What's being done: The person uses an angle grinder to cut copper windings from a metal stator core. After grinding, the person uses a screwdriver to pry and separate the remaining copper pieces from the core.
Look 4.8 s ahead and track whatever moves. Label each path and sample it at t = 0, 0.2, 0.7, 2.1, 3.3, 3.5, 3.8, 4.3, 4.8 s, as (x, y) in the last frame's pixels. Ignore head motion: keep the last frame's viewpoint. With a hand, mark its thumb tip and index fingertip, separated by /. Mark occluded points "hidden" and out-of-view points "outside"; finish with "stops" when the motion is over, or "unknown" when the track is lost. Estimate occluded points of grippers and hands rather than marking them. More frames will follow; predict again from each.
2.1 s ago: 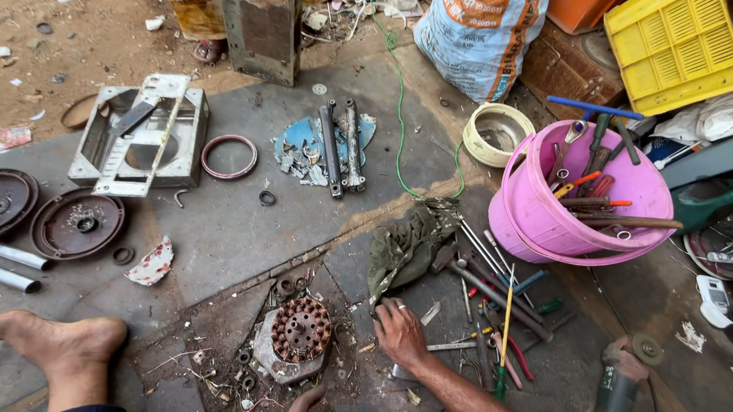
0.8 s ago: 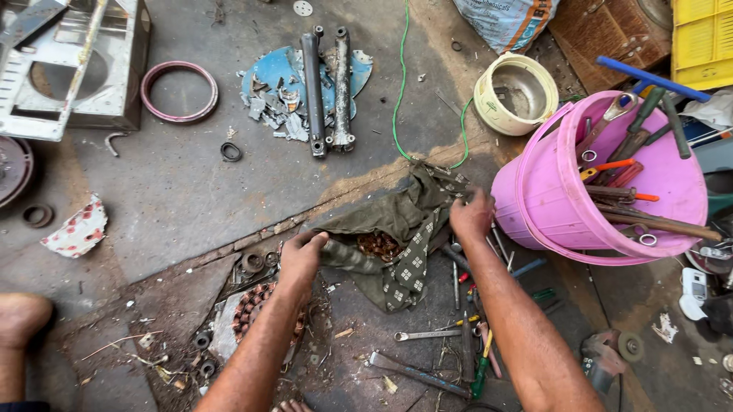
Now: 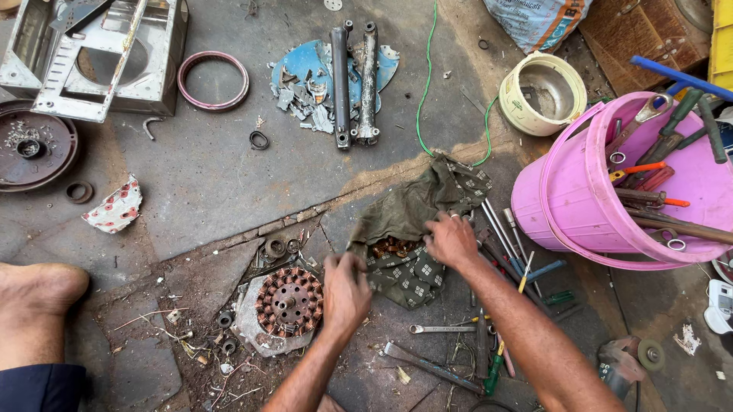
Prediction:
green patterned cloth: (415, 229) (416, 230) (396, 225) (398, 250) (397, 238) stops
round stator core with copper windings: (289, 301) (289, 301) (289, 301) (289, 301) (308, 283) (337, 293) (381, 321) (372, 277) (371, 266)
left hand: (359, 272)/(360, 268) (358, 285)/(362, 274) (363, 318)/(346, 288) (334, 374)/(324, 365) (302, 291)/(295, 291) (329, 307)/(323, 304) (368, 334)/(364, 326) (345, 302)/(338, 292) (339, 295)/(343, 282)
right hand: (426, 242)/(429, 228) (438, 230)/(438, 219) (393, 184)/(388, 167) (459, 320)/(477, 314) (385, 317)/(392, 303) (386, 316)/(380, 301) (395, 328)/(404, 313) (375, 294)/(389, 278) (373, 291)/(389, 275)

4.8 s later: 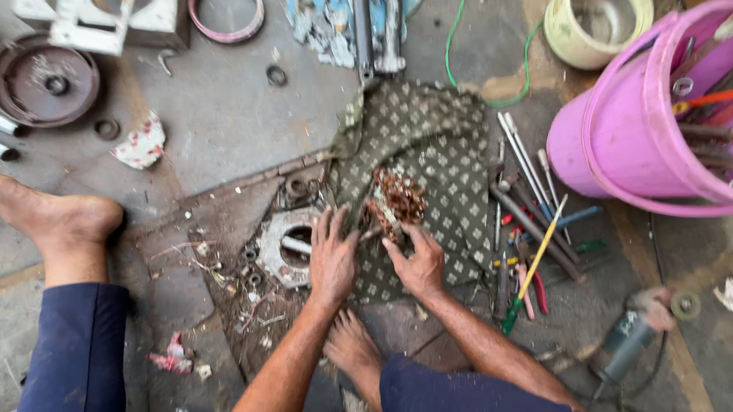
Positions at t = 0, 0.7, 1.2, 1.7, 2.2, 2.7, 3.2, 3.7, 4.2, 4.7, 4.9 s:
round stator core with copper windings: (384, 221) (372, 233) (367, 231) (365, 237) (366, 233) (373, 234) (372, 229) (373, 237) (376, 229) (380, 224) (377, 221)
long yellow screwdriver with green handle: (533, 269) (533, 269) (531, 274) (467, 285) (479, 279) (525, 288) (467, 310) (472, 298) (455, 294) (403, 321) (376, 336)
left hand: (351, 249)/(355, 236) (366, 247)/(352, 246) (365, 249)/(353, 244) (370, 246)/(354, 247) (372, 241)/(353, 243) (376, 242)/(360, 244) (375, 240)/(357, 243) (378, 244)/(358, 246) (378, 239)/(360, 244) stops
right hand: (386, 246)/(402, 231) (462, 258)/(470, 241) (512, 306)/(526, 304) (494, 333)/(486, 319) (519, 325)/(503, 290) (576, 343)/(550, 284) (498, 361)/(487, 321) (511, 352)/(496, 312) (481, 342)/(478, 305) (388, 376)/(404, 350) (355, 367)/(378, 341)

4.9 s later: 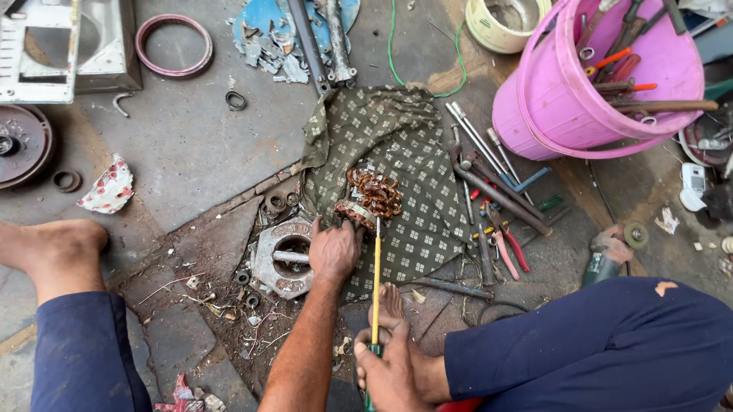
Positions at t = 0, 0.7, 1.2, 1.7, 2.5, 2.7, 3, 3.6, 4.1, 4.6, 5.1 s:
round stator core with copper windings: (356, 215) (360, 220) (367, 217) (355, 209) (363, 218) (363, 218) (365, 213) (366, 219) (361, 223) (370, 226) (371, 223)
long yellow screwdriver with green handle: (376, 309) (451, 282) (433, 284) (367, 282) (422, 230) (422, 215) (423, 204) (432, 227) (411, 260) (449, 241) (453, 230)
left hand: (363, 225)/(348, 237) (362, 232)/(347, 234) (369, 249)/(364, 179) (371, 230)/(341, 192) (342, 229)/(341, 197) (347, 229)/(343, 196) (348, 225)/(343, 194) (350, 232)/(349, 198) (347, 238)/(338, 198) (354, 238)/(344, 198) (358, 239)/(345, 199)
right hand: (362, 347)/(379, 319) (458, 288)/(440, 267) (438, 296)/(424, 271) (359, 314)/(372, 280) (471, 254)/(435, 223) (482, 230)/(438, 209) (477, 211)/(432, 196) (481, 253)/(448, 223) (429, 302)/(423, 263) (470, 265)/(483, 249) (478, 246)/(482, 234)

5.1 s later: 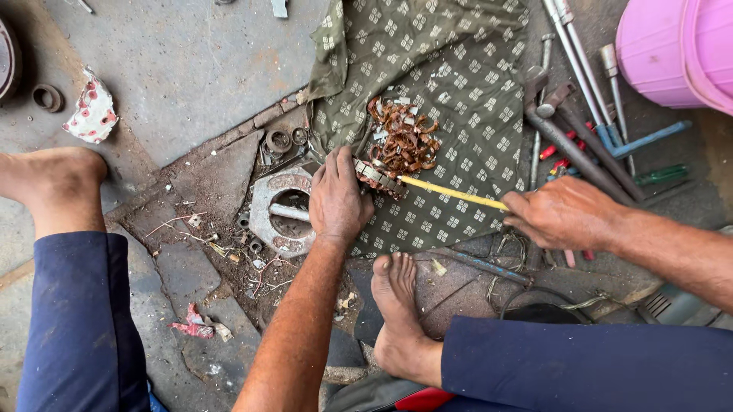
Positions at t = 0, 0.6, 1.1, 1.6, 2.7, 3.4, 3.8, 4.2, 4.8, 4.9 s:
long yellow screwdriver with green handle: (481, 200) (480, 202) (482, 192) (479, 194) (495, 231) (497, 231) (488, 229) (490, 233) (479, 208) (482, 204)
left hand: (360, 196)/(346, 146) (355, 193)/(342, 148) (357, 194)/(342, 148) (353, 184)/(346, 132) (366, 191)/(362, 145) stops
right hand: (508, 227)/(516, 211) (503, 238)/(518, 223) (516, 209)/(524, 203) (509, 229)/(500, 196) (522, 278)/(524, 252) (519, 266)/(533, 255) (513, 266)/(524, 251) (517, 263)/(524, 246) (528, 232)/(518, 210) (531, 231)/(519, 208)

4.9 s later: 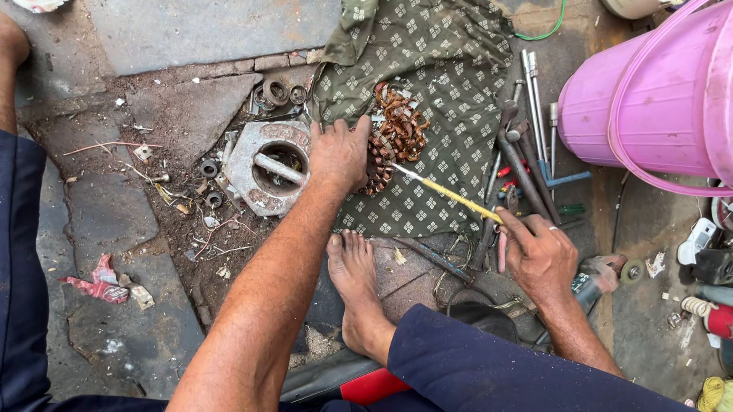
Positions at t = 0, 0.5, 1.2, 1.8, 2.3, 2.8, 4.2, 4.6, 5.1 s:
long yellow screwdriver with green handle: (466, 203) (469, 196) (468, 182) (462, 191) (464, 210) (466, 206) (415, 245) (445, 213) (441, 211)
left hand: (352, 168)/(358, 128) (352, 166)/(358, 127) (355, 172)/(361, 125) (349, 178)/(357, 126) (346, 178)/(356, 127) (348, 179)/(358, 127) (345, 177)/(357, 131) (344, 182)/(360, 126) (341, 176)/(367, 131)
right hand: (503, 233)/(499, 210) (534, 234)/(515, 200) (516, 202)/(508, 185) (497, 213)/(494, 199) (504, 245)/(494, 222) (505, 245)/(488, 211) (409, 274)/(404, 258) (451, 245)/(466, 238) (456, 238)/(475, 228)

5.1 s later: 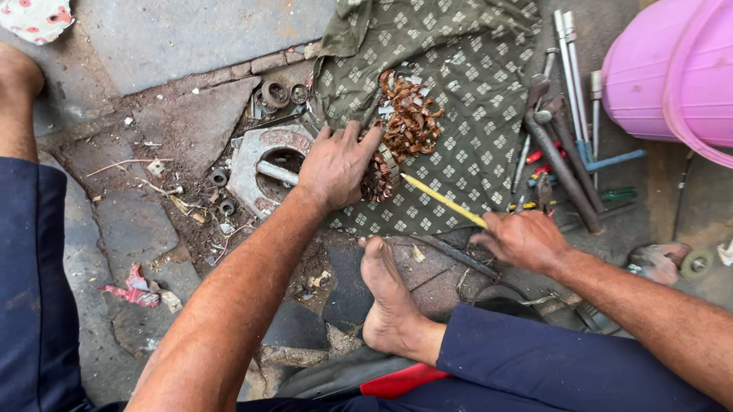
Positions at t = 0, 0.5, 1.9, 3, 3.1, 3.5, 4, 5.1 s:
round stator core with copper windings: (379, 174) (378, 176) (358, 187) (365, 165) (365, 170) (363, 169) (373, 153) (366, 166)
long yellow screwdriver with green handle: (460, 211) (482, 183) (446, 265) (451, 238) (448, 243) (446, 229) (410, 218) (454, 162)
left hand: (349, 179)/(374, 130) (344, 181)/(369, 137) (345, 200)/(349, 155) (341, 177)/(340, 142) (340, 178)/(341, 139) (342, 177)/(346, 134) (361, 169)/(344, 130) (339, 169)/(351, 128)
right hand: (477, 240)/(498, 228) (510, 220)/(530, 212) (476, 323)/(473, 281) (471, 295)/(466, 253) (472, 297)/(466, 253) (478, 278)/(465, 237) (406, 275)/(417, 228) (531, 179)/(477, 156)

